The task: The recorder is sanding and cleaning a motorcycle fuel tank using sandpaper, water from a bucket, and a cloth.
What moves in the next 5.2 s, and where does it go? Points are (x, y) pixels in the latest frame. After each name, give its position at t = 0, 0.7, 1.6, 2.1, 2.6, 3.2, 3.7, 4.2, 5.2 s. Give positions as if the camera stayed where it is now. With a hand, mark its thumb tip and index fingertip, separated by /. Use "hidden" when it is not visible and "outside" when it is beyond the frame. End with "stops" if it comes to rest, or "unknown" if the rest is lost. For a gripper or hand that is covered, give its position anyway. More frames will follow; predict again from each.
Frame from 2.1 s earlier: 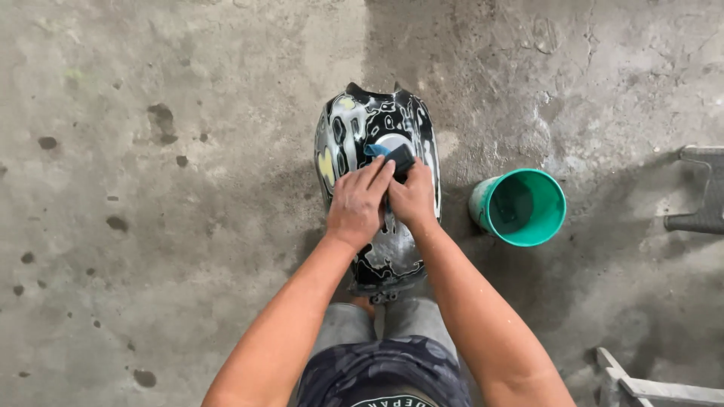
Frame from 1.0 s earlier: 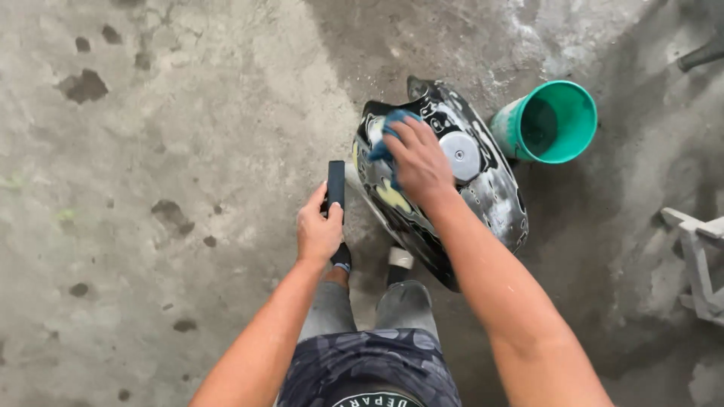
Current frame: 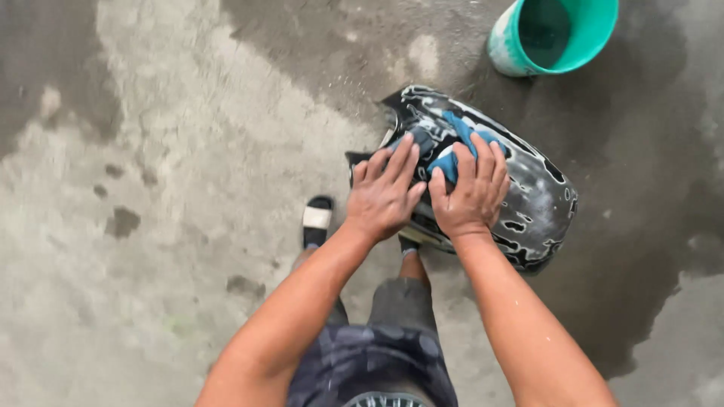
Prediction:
black sanding block: (412, 145) (407, 157) (394, 169) (382, 181) (388, 180) (404, 151) (406, 138) (410, 128) (403, 144)
blue cloth: (459, 147) (457, 155) (455, 159) (453, 155) (447, 155) stops
left hand: (420, 188)/(411, 149) (410, 202)/(401, 161) (395, 214)/(387, 176) (391, 223)/(382, 184) (399, 222)/(390, 181) (429, 199)/(406, 146) (430, 190)/(405, 136) (436, 179)/(412, 127) (427, 198)/(402, 145)

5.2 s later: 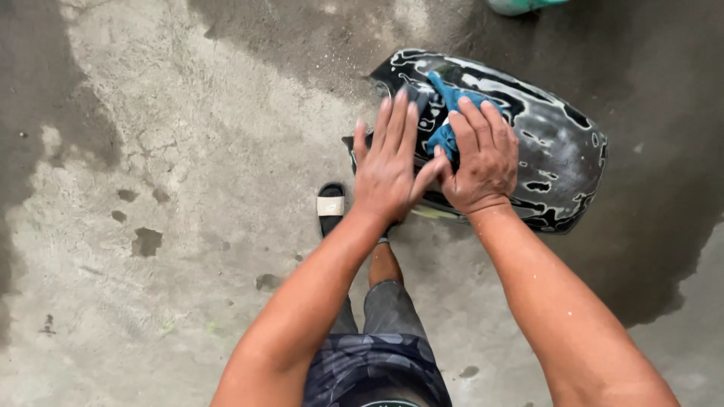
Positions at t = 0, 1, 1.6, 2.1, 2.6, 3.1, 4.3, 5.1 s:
black sanding block: (407, 105) (391, 141) (376, 152) (384, 146) (391, 128) (404, 102) (405, 84) (402, 70)
left hand: (442, 160)/(407, 106) (417, 192)/(390, 142) (404, 204)/(376, 154) (411, 198)/(385, 151) (421, 181)/(392, 131) (440, 146)/(407, 100) (435, 129)/(409, 86) (454, 100)/(407, 68)

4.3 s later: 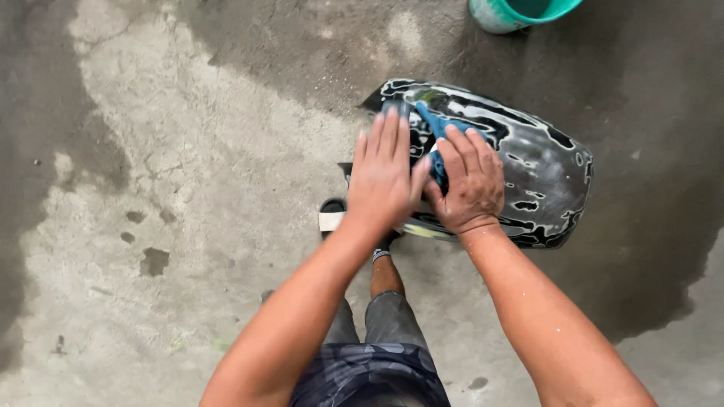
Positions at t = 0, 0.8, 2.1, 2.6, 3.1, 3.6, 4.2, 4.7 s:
black sanding block: (394, 114) (392, 100) (395, 101) (403, 103) (415, 100) (427, 109) (417, 139) (419, 137)
blue cloth: (440, 138) (441, 131) (441, 134) (448, 134) (450, 132) (456, 138) (463, 135) (464, 134)
left hand: (424, 154)/(398, 115) (441, 126)/(397, 96) (447, 135)/(403, 94) (450, 141)/(416, 97) (437, 148)/(427, 108) (432, 158)/(435, 112) (406, 190)/(423, 150) (407, 183)/(426, 147)
right hand: (427, 173)/(440, 137) (428, 178)/(442, 141) (432, 175)/(441, 140) (444, 170)/(454, 134) (446, 170)/(455, 134) (451, 173)/(463, 136) (453, 166)/(468, 129) (453, 168)/(470, 128)

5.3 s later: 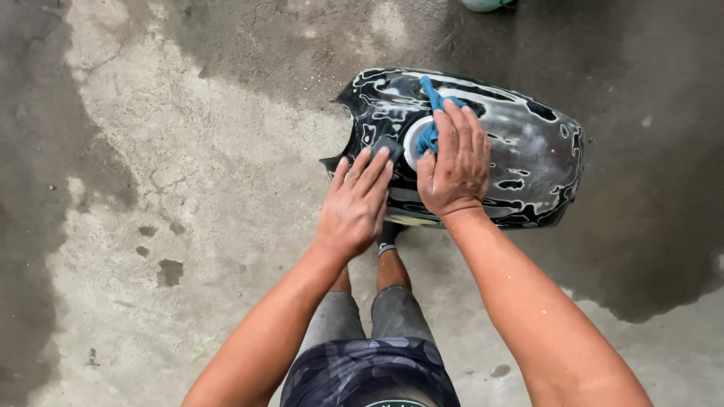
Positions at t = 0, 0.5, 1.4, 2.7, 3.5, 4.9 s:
black sanding block: (384, 153) (386, 160) (396, 170) (394, 99) (359, 159) (363, 109)
left hand: (381, 198)/(388, 162) (424, 216)/(394, 169) (430, 222)/(403, 177) (410, 152)/(397, 109) (389, 204)/(363, 166) (412, 139)/(368, 105)
right hand: (429, 152)/(439, 109) (426, 151)/(434, 110) (429, 153)/(434, 115) (419, 152)/(422, 121) stops

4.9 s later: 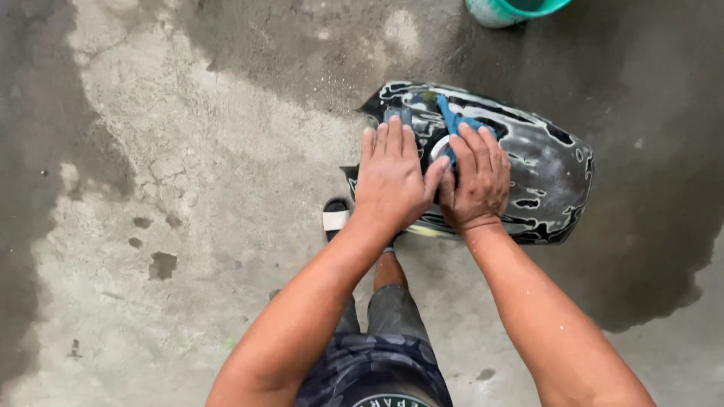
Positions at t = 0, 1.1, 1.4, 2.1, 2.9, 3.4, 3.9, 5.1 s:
black sanding block: (396, 123) (385, 92) (399, 118) (394, 104) (407, 152) (395, 161) (399, 164) (364, 183)
left hand: (442, 155)/(400, 119) (421, 87)/(380, 91) (446, 167)/(398, 123) (446, 144)/(402, 103) (423, 213)/(408, 160) (409, 216)/(397, 166) (411, 223)/(394, 168) (360, 214)/(363, 186)

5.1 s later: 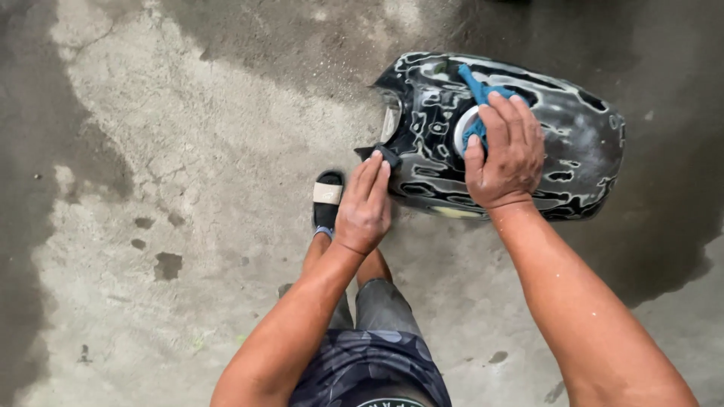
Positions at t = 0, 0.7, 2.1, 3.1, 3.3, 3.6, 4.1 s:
black sanding block: (384, 158) (386, 156) (421, 158) (414, 150) (400, 151) (403, 153) (393, 160)
blue cloth: (481, 102) (476, 98) (484, 98) (483, 96) (393, 71) (370, 81) (384, 60)
left hand: (380, 193)/(383, 162) (382, 187)/(391, 160) (441, 199)/(437, 155) (403, 193)/(420, 155) (405, 196)/(410, 158) (401, 196)/(408, 159) (394, 204)/(399, 166)
right hand: (473, 138)/(483, 107) (463, 139)/(474, 107) (474, 139)/(484, 106) (466, 121)/(483, 87) (396, 106)/(399, 74) (371, 92)/(373, 79) (382, 73)/(390, 57)

